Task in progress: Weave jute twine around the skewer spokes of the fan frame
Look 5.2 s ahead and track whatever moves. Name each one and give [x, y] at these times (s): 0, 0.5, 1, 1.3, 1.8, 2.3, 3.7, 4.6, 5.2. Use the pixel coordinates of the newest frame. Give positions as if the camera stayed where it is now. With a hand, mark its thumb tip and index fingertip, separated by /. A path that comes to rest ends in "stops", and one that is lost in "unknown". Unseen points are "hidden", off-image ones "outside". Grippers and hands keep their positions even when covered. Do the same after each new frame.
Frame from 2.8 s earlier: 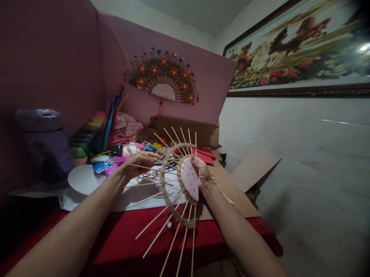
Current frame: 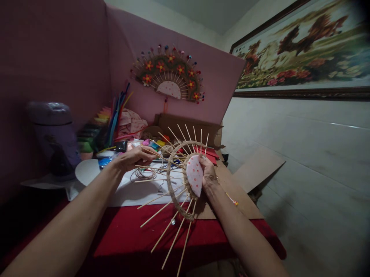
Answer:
skewer fan frame with pink half-circle: [187, 176] [187, 175] [188, 175] [188, 173] [188, 172] [189, 172] [191, 168] stops
jute twine strand: [153, 158] [160, 165] [158, 163] [154, 158] [152, 154] [150, 152] [152, 156] [163, 170] [162, 167]
left hand: [156, 159]/[159, 157] [161, 168]/[164, 168] [161, 162]/[158, 167] [157, 159]/[159, 158] [154, 153]/[150, 157] [151, 151]/[143, 155] [151, 156]/[152, 156] [164, 173]/[165, 172] [163, 169]/[162, 170]

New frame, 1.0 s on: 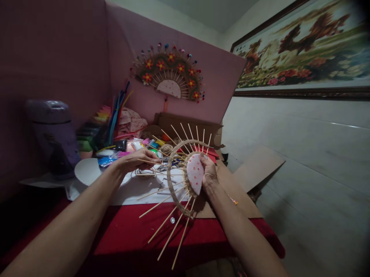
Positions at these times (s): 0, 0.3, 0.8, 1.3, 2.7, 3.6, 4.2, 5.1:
skewer fan frame with pink half-circle: [187, 174] [188, 172] [188, 171] [189, 171] [191, 167] [190, 167] [191, 166] [193, 163]
jute twine strand: [157, 162] [154, 157] [152, 153] [149, 151] [152, 155] [163, 169] [162, 166] [156, 159]
left hand: [160, 162]/[158, 166] [157, 158]/[159, 158] [153, 152]/[150, 156] [151, 150]/[143, 154] [151, 155]/[152, 155] [164, 172]/[164, 171] [163, 168]/[162, 169] [156, 160]/[156, 162]
right hand: [199, 155]/[200, 155] [199, 156]/[201, 154] [199, 155]/[202, 155] [200, 155]/[202, 155] [204, 155]/[206, 155] [204, 156]/[206, 156] [206, 155]/[207, 155] [208, 154]/[212, 156]

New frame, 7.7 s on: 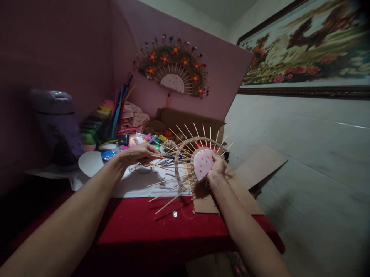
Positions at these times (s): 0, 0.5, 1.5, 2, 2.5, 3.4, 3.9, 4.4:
skewer fan frame with pink half-circle: [196, 160] [196, 160] [196, 159] [197, 159] [199, 157] [200, 155] stops
jute twine strand: [160, 156] [161, 158] [163, 160] [161, 156] [157, 152] [157, 148] [163, 156] [165, 158]
left hand: [162, 157]/[157, 161] [163, 159]/[155, 163] [164, 161]/[153, 163] [161, 158]/[162, 161] [161, 151]/[155, 156] [158, 150]/[156, 154] [160, 159]/[166, 159] [162, 161]/[167, 160]
right hand: [211, 151]/[214, 151] [211, 151]/[213, 152] [211, 151]/[215, 152] [212, 151]/[214, 151] [218, 148]/[219, 151] [217, 149]/[221, 153] [220, 147]/[222, 152] [220, 148]/[222, 153]

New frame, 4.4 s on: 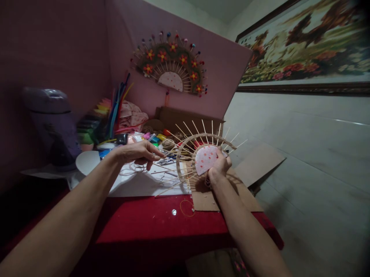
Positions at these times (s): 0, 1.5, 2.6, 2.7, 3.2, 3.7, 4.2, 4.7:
skewer fan frame with pink half-circle: [201, 153] [202, 153] [204, 151] [205, 151] [205, 150] [207, 150] [207, 149] [208, 147]
jute twine strand: [163, 157] [161, 152] [169, 163] [169, 162] [164, 160] [172, 158] [179, 164] [178, 161]
left hand: [160, 159]/[165, 159] [164, 153]/[158, 157] [168, 167]/[173, 168] [169, 165]/[172, 167] [168, 162]/[160, 167] [172, 159]/[171, 162] [180, 165]/[179, 169] [182, 172]/[176, 165]
right hand: [219, 146]/[221, 151] [221, 145]/[222, 151] [223, 146]/[223, 151] [223, 146]/[223, 151] [224, 147]/[226, 153] [226, 148]/[228, 154] stops

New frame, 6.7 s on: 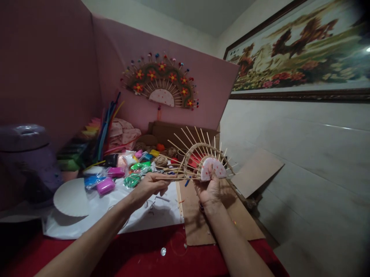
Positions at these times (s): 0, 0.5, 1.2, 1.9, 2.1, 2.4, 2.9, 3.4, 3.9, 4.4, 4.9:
skewer fan frame with pink half-circle: [208, 158] [209, 159] [211, 159] [215, 159] [215, 159] [212, 158] [213, 159] [212, 159] [211, 159] [211, 158] [203, 158]
jute twine strand: [165, 181] [170, 181] [165, 179] [163, 176] [167, 180] [175, 185] [173, 183] [175, 185] [175, 185] [174, 185] [162, 178]
left hand: [169, 183]/[177, 179] [169, 186]/[178, 180] [163, 178]/[170, 179] [165, 177]/[165, 177] [170, 181]/[170, 181] [176, 188]/[176, 188] [174, 186]/[175, 186] [176, 188]/[179, 188] [175, 189]/[177, 188] [174, 188]/[176, 187] [167, 176]/[167, 179]

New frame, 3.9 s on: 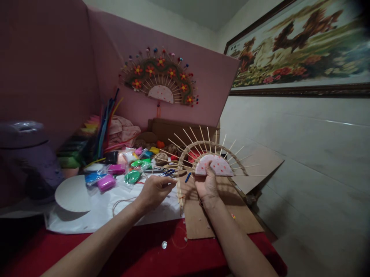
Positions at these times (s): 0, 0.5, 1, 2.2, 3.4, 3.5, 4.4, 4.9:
skewer fan frame with pink half-circle: [210, 155] [210, 154] [203, 155] [206, 158] [203, 155] stops
jute twine strand: [175, 181] [174, 181] [162, 175] [154, 161] [169, 180] stops
left hand: [175, 185]/[177, 184] [174, 184]/[176, 183] [167, 172]/[167, 175] [155, 162]/[158, 160] [173, 176]/[171, 178] [176, 178]/[173, 181] [174, 176]/[176, 178] [175, 177]/[175, 178]
right hand: [208, 160]/[205, 161] [208, 159]/[206, 161] [204, 160]/[200, 161] [205, 161]/[204, 163] [203, 160]/[199, 161] stops

